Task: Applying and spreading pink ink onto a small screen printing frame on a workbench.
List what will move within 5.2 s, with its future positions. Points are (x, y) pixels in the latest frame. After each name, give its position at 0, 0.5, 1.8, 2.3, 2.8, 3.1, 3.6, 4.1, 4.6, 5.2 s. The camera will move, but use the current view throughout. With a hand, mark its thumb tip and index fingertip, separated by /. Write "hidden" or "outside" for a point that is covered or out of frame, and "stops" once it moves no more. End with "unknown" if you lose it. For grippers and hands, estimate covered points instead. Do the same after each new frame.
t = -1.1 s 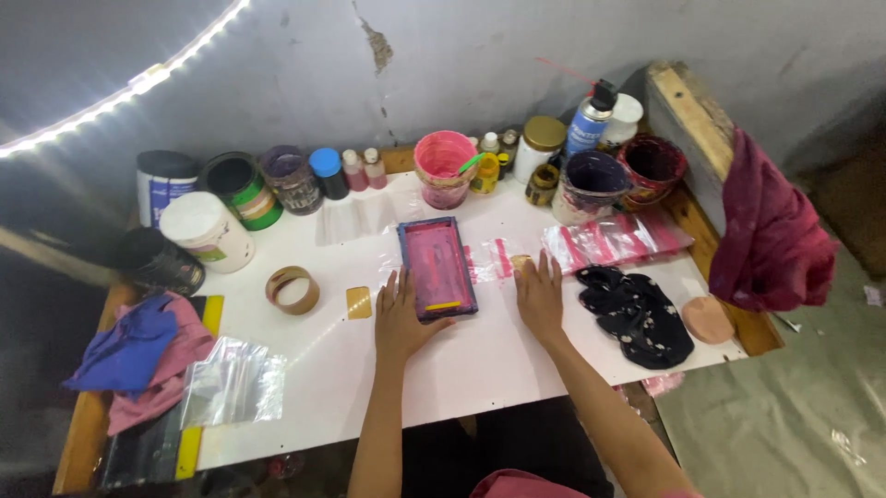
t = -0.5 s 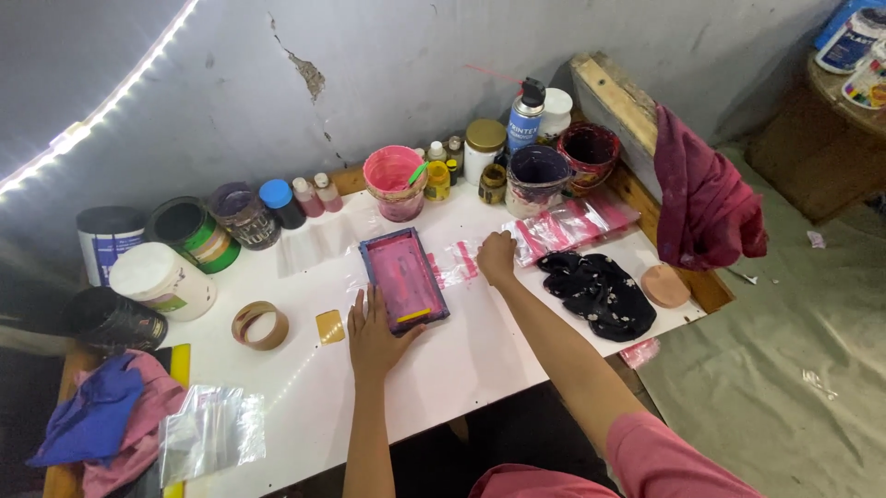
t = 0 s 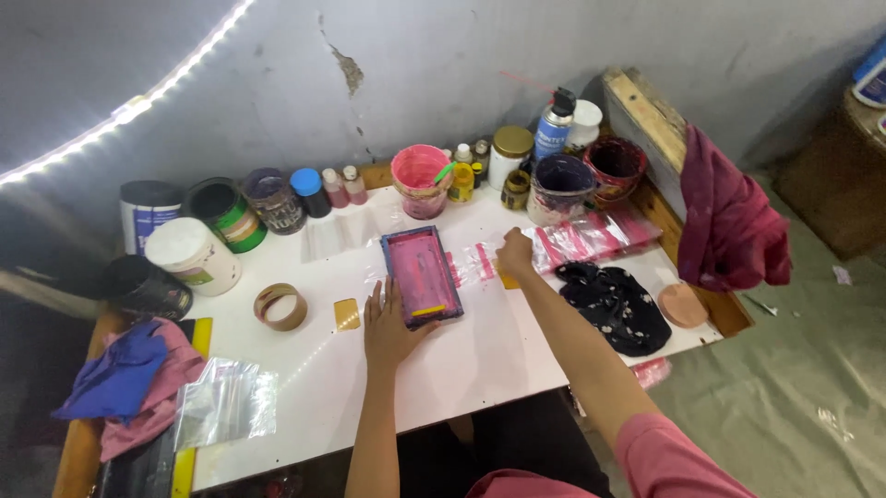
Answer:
black floral cloth: (619, 307) (619, 307) (619, 307) (618, 306) (593, 337) (554, 324) (553, 322) stops
left hand: (442, 328)/(396, 279) (441, 326)/(395, 281) (443, 327)/(396, 282) (445, 332)/(384, 277) (415, 325)/(368, 292) (409, 324)/(368, 293) (396, 322)/(364, 295) (389, 322)/(359, 297) stops
right hand: (498, 251)/(507, 239) (495, 249)/(501, 242) (495, 247)/(493, 238) (591, 284)/(597, 277) (517, 302)/(515, 299) (487, 311)/(469, 303) (486, 307)/(469, 303) stops

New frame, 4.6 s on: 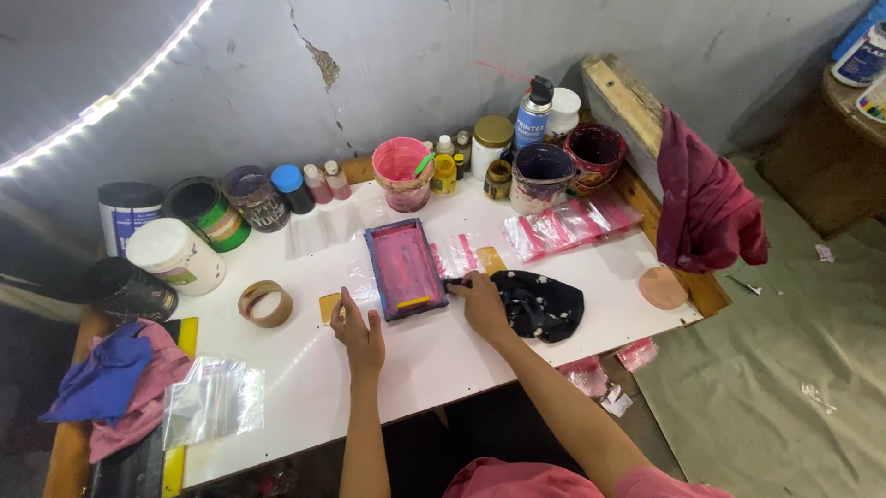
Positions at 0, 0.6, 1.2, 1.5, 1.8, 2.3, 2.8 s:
black floral cloth: (537, 303) (538, 303) (542, 305) (550, 305) (546, 300) (562, 304) (545, 287)
right hand: (464, 294)/(452, 294) (467, 292)/(451, 292) (477, 292)/(459, 289) (501, 290)/(486, 282) (488, 293)/(469, 282) (498, 280)/(493, 261) (494, 251)/(485, 240)

